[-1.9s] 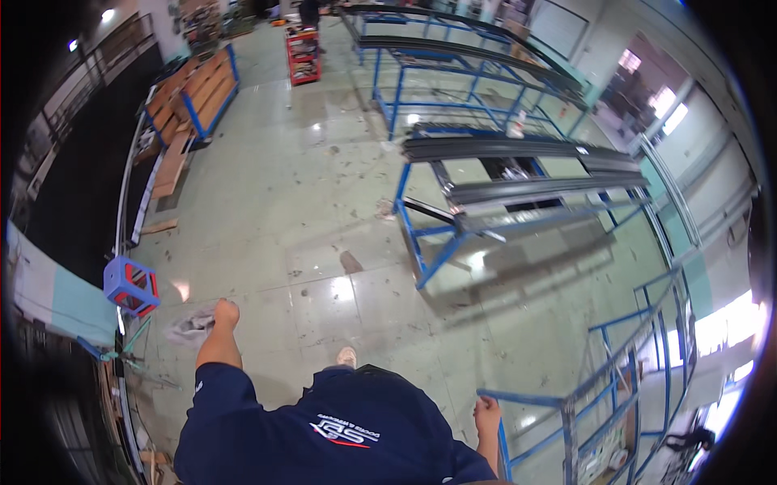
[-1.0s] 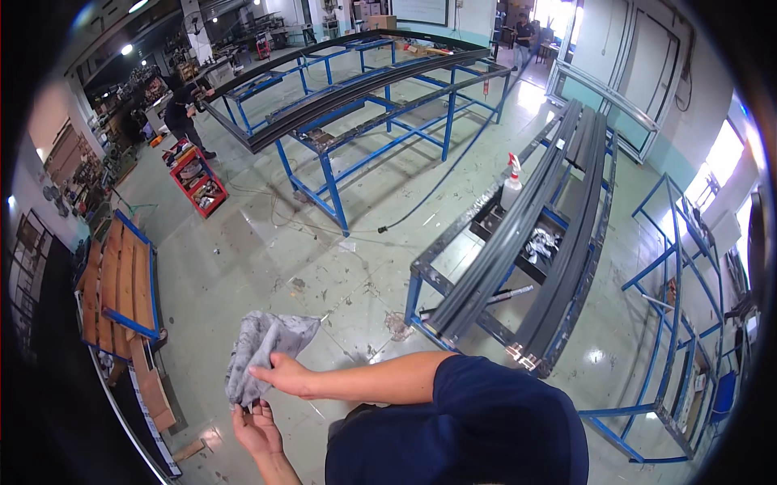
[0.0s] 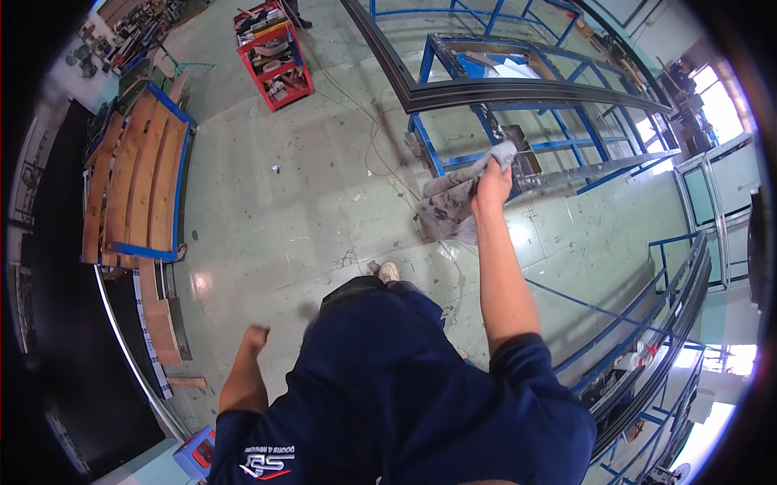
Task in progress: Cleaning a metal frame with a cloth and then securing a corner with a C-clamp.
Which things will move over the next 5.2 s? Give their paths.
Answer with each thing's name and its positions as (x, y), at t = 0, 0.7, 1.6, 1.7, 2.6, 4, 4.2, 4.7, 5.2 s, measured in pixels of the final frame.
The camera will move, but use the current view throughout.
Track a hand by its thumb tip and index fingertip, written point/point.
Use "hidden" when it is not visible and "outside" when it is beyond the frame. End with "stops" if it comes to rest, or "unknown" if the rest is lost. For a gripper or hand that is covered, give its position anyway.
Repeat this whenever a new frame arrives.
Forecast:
stained grey cloth: (458, 200) (439, 111) (437, 124) (431, 150) (484, 39) (475, 83) stops
left hand: (268, 329)/(267, 325) (233, 198)/(232, 201) (287, 113)/(288, 116) (294, 101)/(295, 103) (434, 5)/(444, 8) (432, 98)/(436, 100) (426, 98)/(428, 102) (416, 84)/(415, 91) (420, 92)/(419, 102)
right hand: (498, 158)/(500, 151) (440, 126)/(443, 116) (430, 126)/(432, 120) (418, 166)/(419, 157) (507, 31)/(529, 47) (330, 164)/(336, 185) (318, 152)/(323, 174) (304, 146)/(310, 170) (300, 143)/(308, 168)

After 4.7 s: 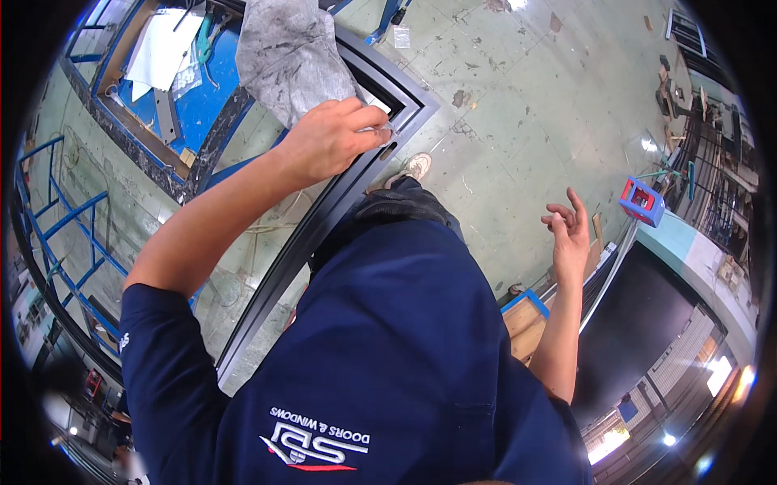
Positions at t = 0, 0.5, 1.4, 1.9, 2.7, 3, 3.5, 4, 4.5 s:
stained grey cloth: (291, 61) (286, 64) (301, 73) (301, 79) (328, 63) (330, 67) (335, 66) (335, 65) (335, 72)
left hand: (370, 141)/(391, 131) (377, 126)/(407, 113) (415, 105)/(410, 102) (401, 117)/(399, 113) (384, 91)/(383, 90) (399, 104)/(396, 96) (403, 112)/(413, 106) (396, 114)/(405, 105) (398, 117)/(399, 109)
right hand: (556, 214)/(568, 190) (556, 220)/(571, 193) (558, 213)/(584, 184) (550, 217)/(576, 187) (548, 285)/(563, 255) (549, 291)/(564, 261) (557, 281)/(570, 247) (565, 278)/(579, 242) unknown

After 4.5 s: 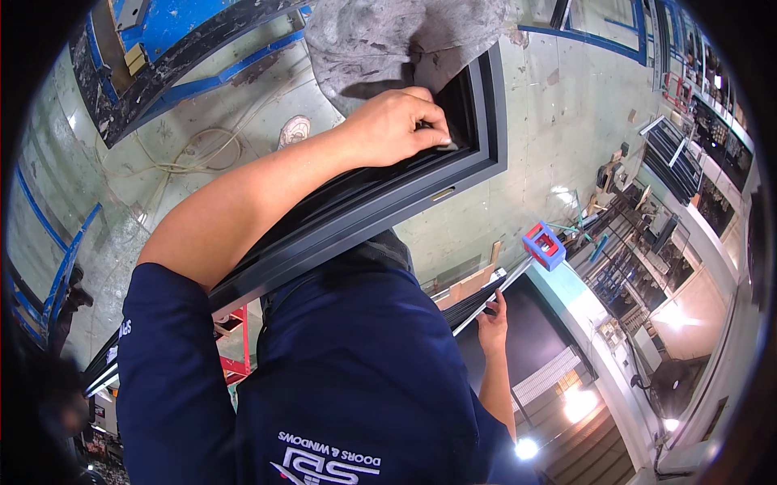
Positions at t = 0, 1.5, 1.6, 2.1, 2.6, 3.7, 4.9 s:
stained grey cloth: (398, 45) (413, 39) (420, 42) (425, 42) (433, 42) (419, 48) (423, 45)
left hand: (441, 139)/(443, 130) (438, 103)/(427, 101) (447, 113)/(436, 112) (468, 133)/(467, 134) (463, 135)/(463, 134) (450, 133)/(449, 131) (451, 135)/(433, 118)

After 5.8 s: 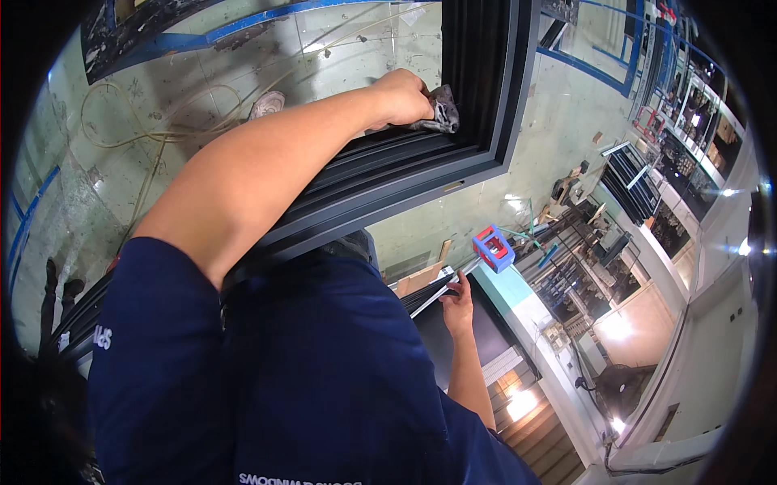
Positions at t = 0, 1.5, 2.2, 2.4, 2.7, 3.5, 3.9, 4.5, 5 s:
stained grey cloth: (439, 110) (400, 53) (419, 79) (516, 91) (707, 414) (498, 153) (389, 106) (440, 96) (437, 109)
left hand: (433, 116)/(427, 108) (435, 64)/(446, 62) (400, 62)/(433, 54) (522, 25)/(562, 24) unknown
right hand: (444, 299)/(461, 272) (437, 297)/(449, 270) (441, 263)/(456, 233) (435, 230)/(443, 205) (474, 238)/(482, 204) (500, 156)/(486, 137) (409, 91)/(414, 80) (440, 100)/(434, 83) (436, 118)/(432, 111)

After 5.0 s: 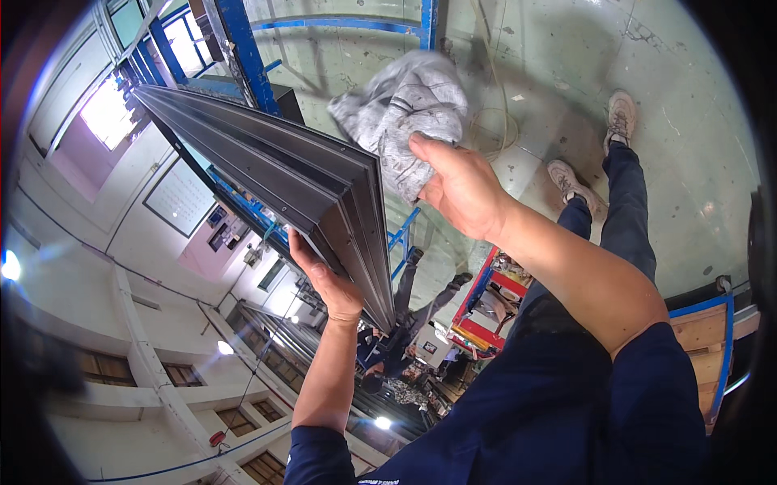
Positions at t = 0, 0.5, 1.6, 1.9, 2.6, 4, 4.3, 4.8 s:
stained grey cloth: (404, 114) (414, 86) (405, 83) (424, 125) (404, 173) (369, 113) (437, 124) (431, 120)
right hand: (416, 120)/(394, 131) (381, 131)/(370, 140) (364, 111)/(349, 128) (460, 137)/(428, 146) (403, 228)/(392, 247) (395, 192)/(371, 188) (389, 199)/(383, 204) (416, 191)/(395, 196)

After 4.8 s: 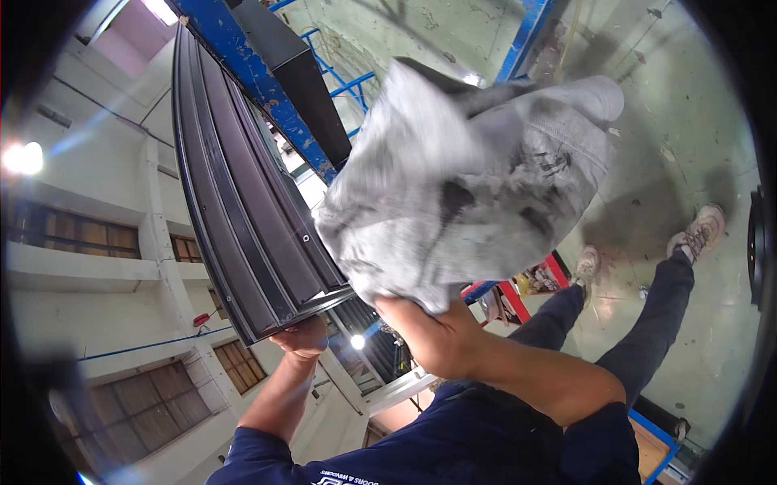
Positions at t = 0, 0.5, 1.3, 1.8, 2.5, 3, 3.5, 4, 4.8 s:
stained grey cloth: (459, 188) (477, 212) (442, 227) (432, 215) (377, 255) (433, 273) (344, 247) (316, 196) (264, 271)
left hand: (260, 337)/(286, 293) (303, 315)/(285, 249) (296, 298)/(278, 237) (301, 266)/(283, 225) (307, 275)/(290, 226) (313, 283)/(291, 231) (319, 284)/(292, 235) (319, 277)/(289, 227) (318, 272)/(276, 229)
right hand: (383, 302)/(361, 291) (413, 304)/(402, 274) (366, 243)/(381, 232) (359, 228)/(336, 205) (307, 289)/(299, 254) (326, 270)/(357, 211) (288, 268)/(310, 218) (273, 249)/(298, 208) (273, 268)/(290, 246)

